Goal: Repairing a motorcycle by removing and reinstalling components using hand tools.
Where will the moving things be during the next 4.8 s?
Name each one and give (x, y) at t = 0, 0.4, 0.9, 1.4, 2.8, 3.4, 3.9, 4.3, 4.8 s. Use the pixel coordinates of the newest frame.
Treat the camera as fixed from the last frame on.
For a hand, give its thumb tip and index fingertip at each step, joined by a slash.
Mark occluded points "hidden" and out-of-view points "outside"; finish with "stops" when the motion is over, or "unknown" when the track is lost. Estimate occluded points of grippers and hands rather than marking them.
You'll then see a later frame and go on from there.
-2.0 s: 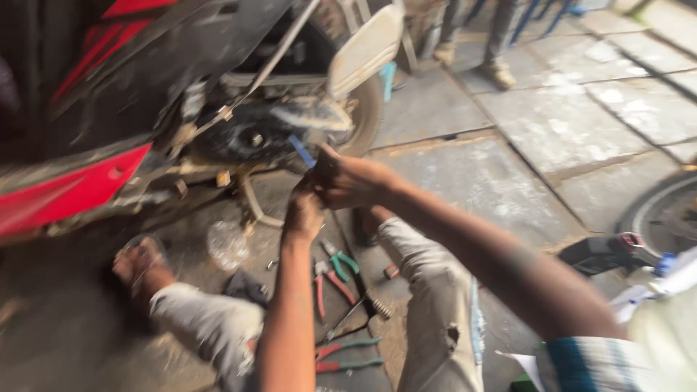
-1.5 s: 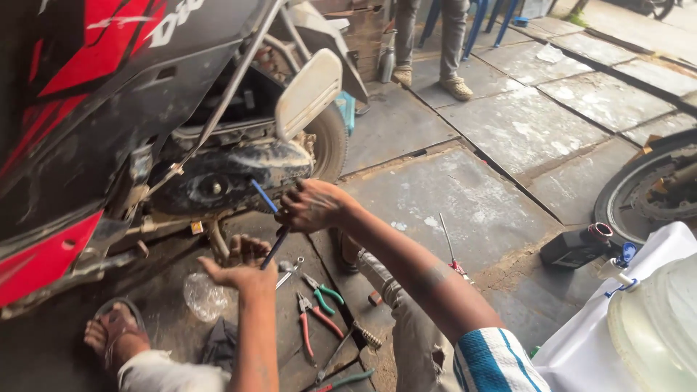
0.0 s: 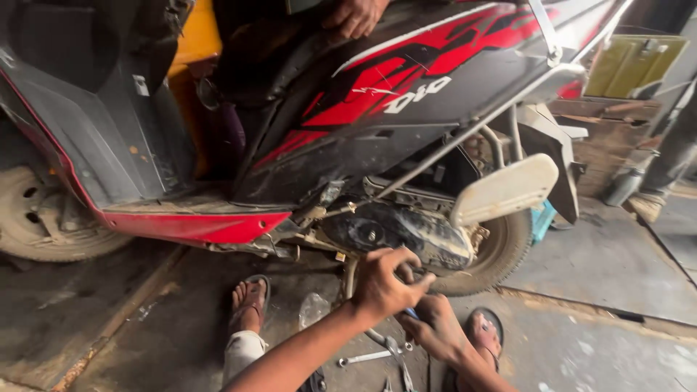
blue T-handle socket wrench: (409, 305) (411, 289) (416, 315) (399, 288) (364, 239) (388, 241) (391, 245) (387, 247) (387, 250)
left hand: (429, 278)/(416, 268) (448, 296)/(425, 274) (451, 305)/(432, 274) (369, 280)/(367, 244) (375, 213)/(376, 214) (391, 238)/(387, 224) (395, 235)/(388, 225) (392, 224)/(386, 215) (390, 222)/(382, 214)
right hand: (403, 316)/(406, 324) (404, 320)/(404, 323) (408, 322)/(408, 324) (413, 329)/(402, 296) (353, 258)/(354, 249) (382, 264)/(378, 239) (386, 269)/(387, 257) (390, 269)/(399, 272) (382, 267)/(399, 268)

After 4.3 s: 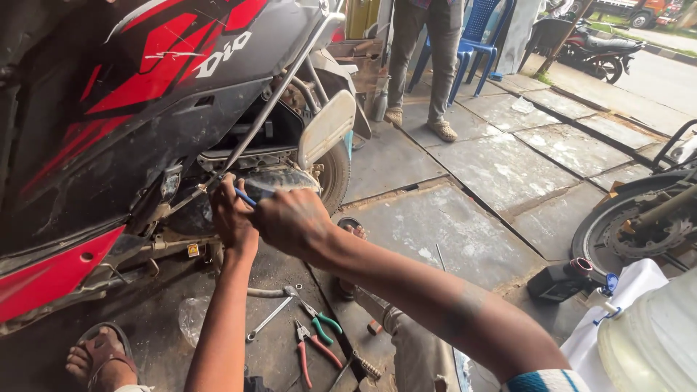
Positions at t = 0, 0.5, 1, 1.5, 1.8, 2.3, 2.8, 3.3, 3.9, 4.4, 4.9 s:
blue T-handle socket wrench: (252, 203) (252, 205) (250, 213) (251, 223) (239, 221) (245, 230) (224, 230) (178, 252) (203, 246) (204, 249) (209, 227)
left hand: (243, 182)/(233, 175) (241, 180)/(229, 175) (227, 177)/(223, 176) (223, 176)/(214, 173) (223, 175)/(222, 175) (223, 179)/(222, 186) (225, 231)/(204, 212) (184, 264)/(171, 262) (222, 274)/(171, 255) (235, 275)/(208, 271) (238, 273)/(219, 264)
right hand: (268, 217)/(276, 217) (258, 220)/(274, 213) (259, 229)/(276, 228) (270, 237)/(268, 221) (258, 258)/(256, 240) (248, 264)/(250, 251) (213, 228)/(219, 234) (189, 252)/(157, 239) (205, 228)/(200, 222) (202, 218)/(190, 219) (208, 212)/(198, 216)

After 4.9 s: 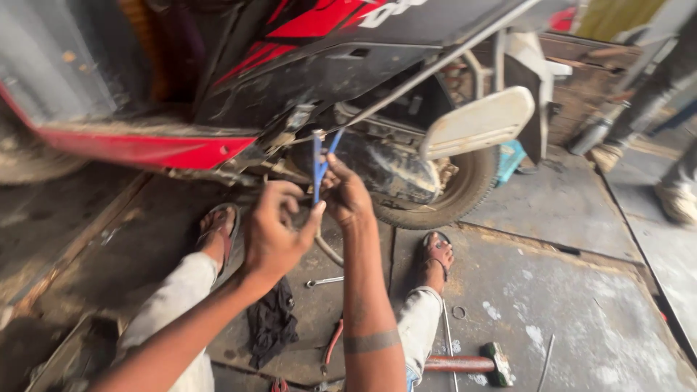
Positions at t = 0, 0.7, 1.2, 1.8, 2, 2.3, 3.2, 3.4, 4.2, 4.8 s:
blue T-handle socket wrench: (323, 163) (315, 172) (317, 177) (320, 181) (322, 180) (321, 181) (326, 174) (321, 184) (316, 185) (321, 181)
left hand: (321, 208)/(310, 193) (305, 205)/(301, 174) (318, 208)/(299, 167) (315, 207)/(302, 177) (313, 206)/(331, 185) (327, 208)/(298, 183) (309, 208)/(315, 182) (307, 204)/(319, 188) (317, 211)/(320, 196) (304, 210)/(318, 187)
right hand: (333, 152)/(324, 152) (325, 156)/(314, 152) (331, 158)/(320, 154) (330, 159)/(322, 156) (332, 160)/(322, 156) (333, 159)/(322, 156) (340, 161)/(330, 156) (335, 160)/(324, 158) (331, 165)/(319, 161) (332, 167)/(322, 165)

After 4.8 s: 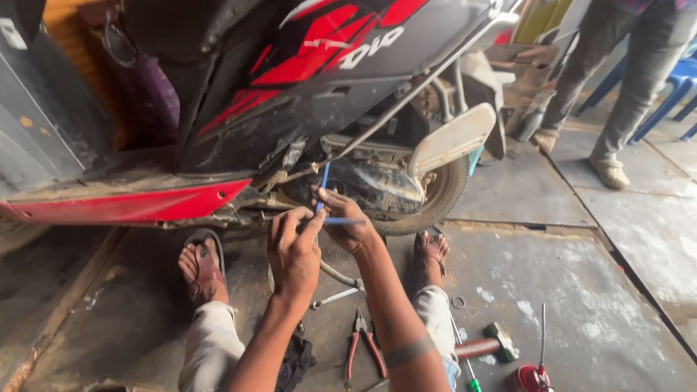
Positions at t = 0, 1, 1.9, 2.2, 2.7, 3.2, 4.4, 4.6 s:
blue T-handle socket wrench: (320, 205) (330, 197) (350, 201) (365, 200) (352, 204) (341, 204) (354, 209) (344, 215)
left hand: (312, 234)/(324, 211) (323, 216)/(332, 211) (343, 204)/(351, 211) (359, 197)/(366, 206) (324, 190)/(346, 209) (321, 188)/(339, 191) (347, 207)/(359, 225) (341, 208)/(354, 216)
right hand: (326, 191)/(315, 189) (334, 248)/(336, 222) (346, 214)/(364, 197) (375, 219)/(384, 205) (347, 220)/(354, 202) (331, 220)/(335, 214) (353, 236)/(341, 190) (351, 234)/(342, 195)

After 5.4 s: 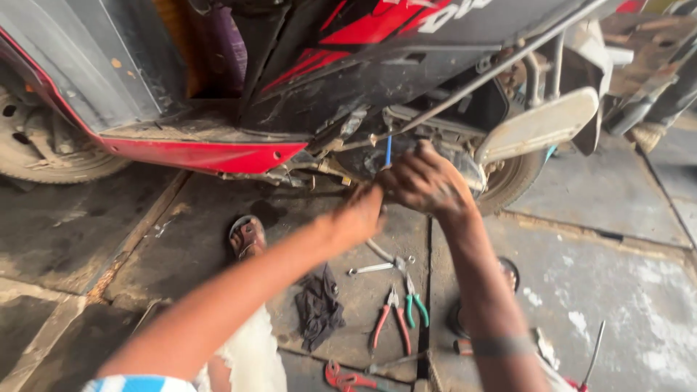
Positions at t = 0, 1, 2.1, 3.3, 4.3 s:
blue T-handle socket wrench: (388, 166) (388, 168) (347, 186) (341, 197) (336, 198)
left hand: (384, 212)/(375, 194) (350, 192)/(351, 170) (348, 196)/(359, 174) (338, 213)/(354, 243) (337, 215)/(324, 217)
right hand: (379, 185)/(383, 171) (397, 197)/(388, 195) (348, 217)/(344, 206) (359, 180)/(330, 159) (335, 175)/(336, 186)

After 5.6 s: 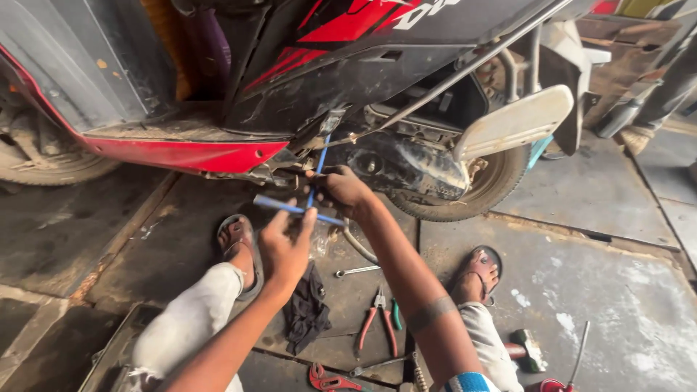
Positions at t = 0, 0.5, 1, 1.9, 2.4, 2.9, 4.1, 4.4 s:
blue T-handle socket wrench: (314, 191) (314, 195) (315, 186) (311, 195) (307, 191) (317, 175) (318, 200) (328, 197)
left hand: (314, 211)/(305, 209) (333, 233)/(331, 228) (318, 207)/(315, 204) (330, 220)/(320, 225) (312, 214)/(304, 216) (314, 208)/(306, 194) (327, 213)/(332, 218) (336, 207)/(342, 210)
right hand: (308, 173)/(309, 181) (307, 175)/(310, 183) (307, 175)/(311, 176) (308, 170)/(308, 178) (306, 172)/(305, 176) (307, 173)/(309, 179) (319, 173)/(314, 179) (326, 169)/(318, 174)

